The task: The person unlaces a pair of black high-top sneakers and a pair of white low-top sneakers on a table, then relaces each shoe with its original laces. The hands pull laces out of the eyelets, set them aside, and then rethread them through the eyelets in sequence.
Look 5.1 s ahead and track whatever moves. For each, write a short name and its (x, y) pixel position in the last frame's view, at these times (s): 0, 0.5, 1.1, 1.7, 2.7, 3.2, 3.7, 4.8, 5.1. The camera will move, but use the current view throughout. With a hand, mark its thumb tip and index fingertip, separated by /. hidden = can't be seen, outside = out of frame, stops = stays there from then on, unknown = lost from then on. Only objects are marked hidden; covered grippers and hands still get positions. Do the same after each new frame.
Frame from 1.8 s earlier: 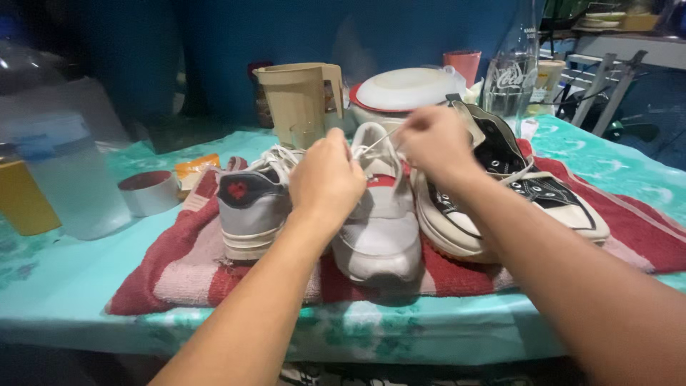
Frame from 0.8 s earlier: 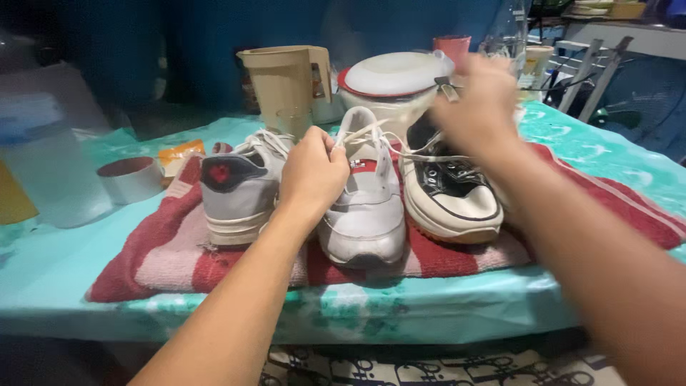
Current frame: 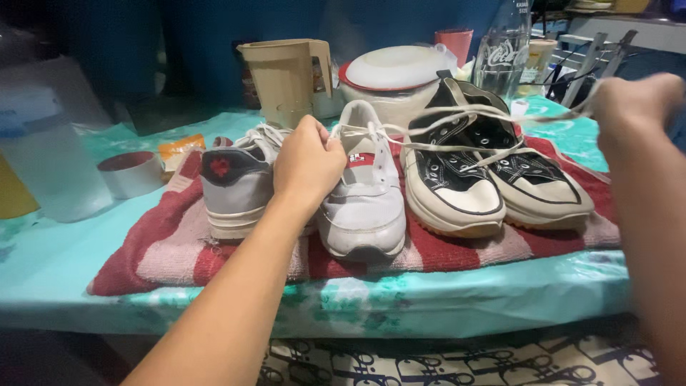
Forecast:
white low-top sneaker with red accents: (362, 198) (364, 203) (368, 194) (368, 195) (367, 195) (374, 190) (372, 197) (379, 195) (382, 194)
white shoelace: (472, 123) (479, 135) (478, 137) (294, 96) (327, 132) (302, 99) (346, 129) (353, 138) (350, 134)
left hand: (336, 141)/(323, 139) (372, 140)/(368, 129) (351, 114)/(345, 87) (185, 49)/(200, 61) (294, 136)/(272, 103) (234, 69)/(240, 69) (322, 115)/(302, 100) (321, 147)/(320, 151) (324, 104)/(323, 118)
right hand: (579, 92)/(593, 91) (385, 139)/(404, 150) (390, 147)/(403, 166) (391, 145)/(401, 162) (391, 146)/(403, 157) (405, 138)/(408, 155) (400, 140)/(405, 155) (407, 146)/(410, 160) (407, 146)/(413, 161)

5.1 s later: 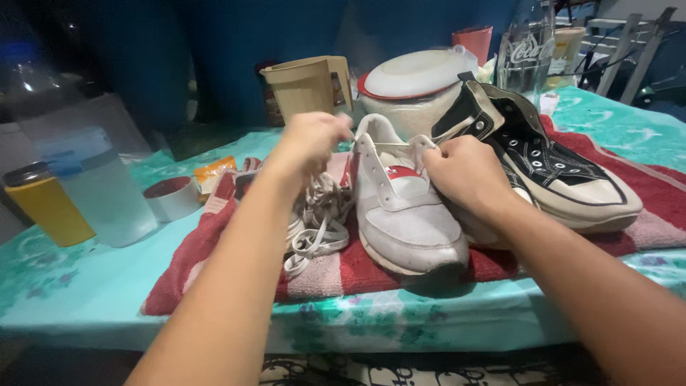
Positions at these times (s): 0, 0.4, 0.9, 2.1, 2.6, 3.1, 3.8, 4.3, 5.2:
white low-top sneaker with red accents: (405, 204) (405, 207) (403, 206) (398, 196) (404, 203) (392, 189) (386, 144) (393, 138) (367, 190)
white shoelace: (370, 146) (311, 116) (367, 148) (298, 182) (325, 209) (328, 185) hidden hidden hidden
bunch of loose white shoelaces: (318, 225) (318, 225) (318, 225) hidden (321, 235) (322, 206) (351, 227) (351, 212) (213, 210)
left hand: (342, 118)/(342, 132) (226, 64)/(242, 74) (343, 154)/(331, 162) (367, 168)/(355, 126) (325, 205)/(309, 179) (310, 197)/(327, 187) (357, 239)/(348, 215) (332, 213)/(328, 210) (228, 226)/(228, 219)
right hand: (429, 154)/(435, 169) (429, 157)/(437, 169) (428, 158)/(436, 171) (430, 144)/(435, 165) (418, 152)/(432, 162) (399, 128)/(399, 138) (381, 90)/(357, 102) (381, 97)/(369, 107) (276, 151)/(281, 151)

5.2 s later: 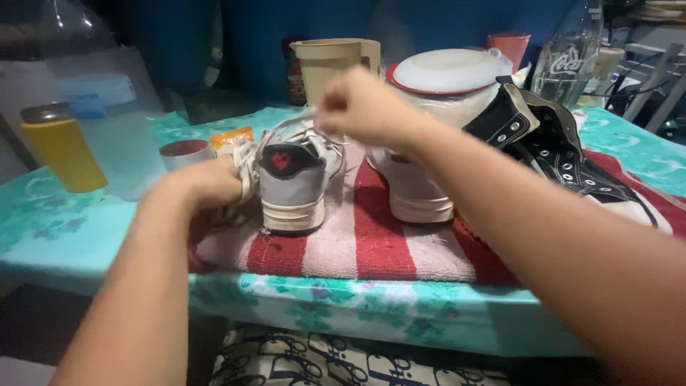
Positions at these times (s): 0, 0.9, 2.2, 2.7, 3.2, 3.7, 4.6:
white low-top sneaker with red accents: (297, 180) (363, 151) (337, 173) (317, 188) (345, 200) stops
bunch of loose white shoelaces: (240, 177) (275, 181) (216, 180) stops
left hand: (249, 196)/(249, 189) (272, 160)/(270, 165) (320, 110)/(349, 143) (314, 140)/(318, 160) (322, 167)/(318, 177) (334, 181)/(336, 182) (338, 196)/(334, 184)
right hand: (312, 126)/(316, 127) (338, 144)/(350, 114) (369, 62)/(334, 44) (339, 106)/(329, 103) (362, 172)/(359, 158) (362, 174)/(366, 169) (348, 200)/(359, 190)

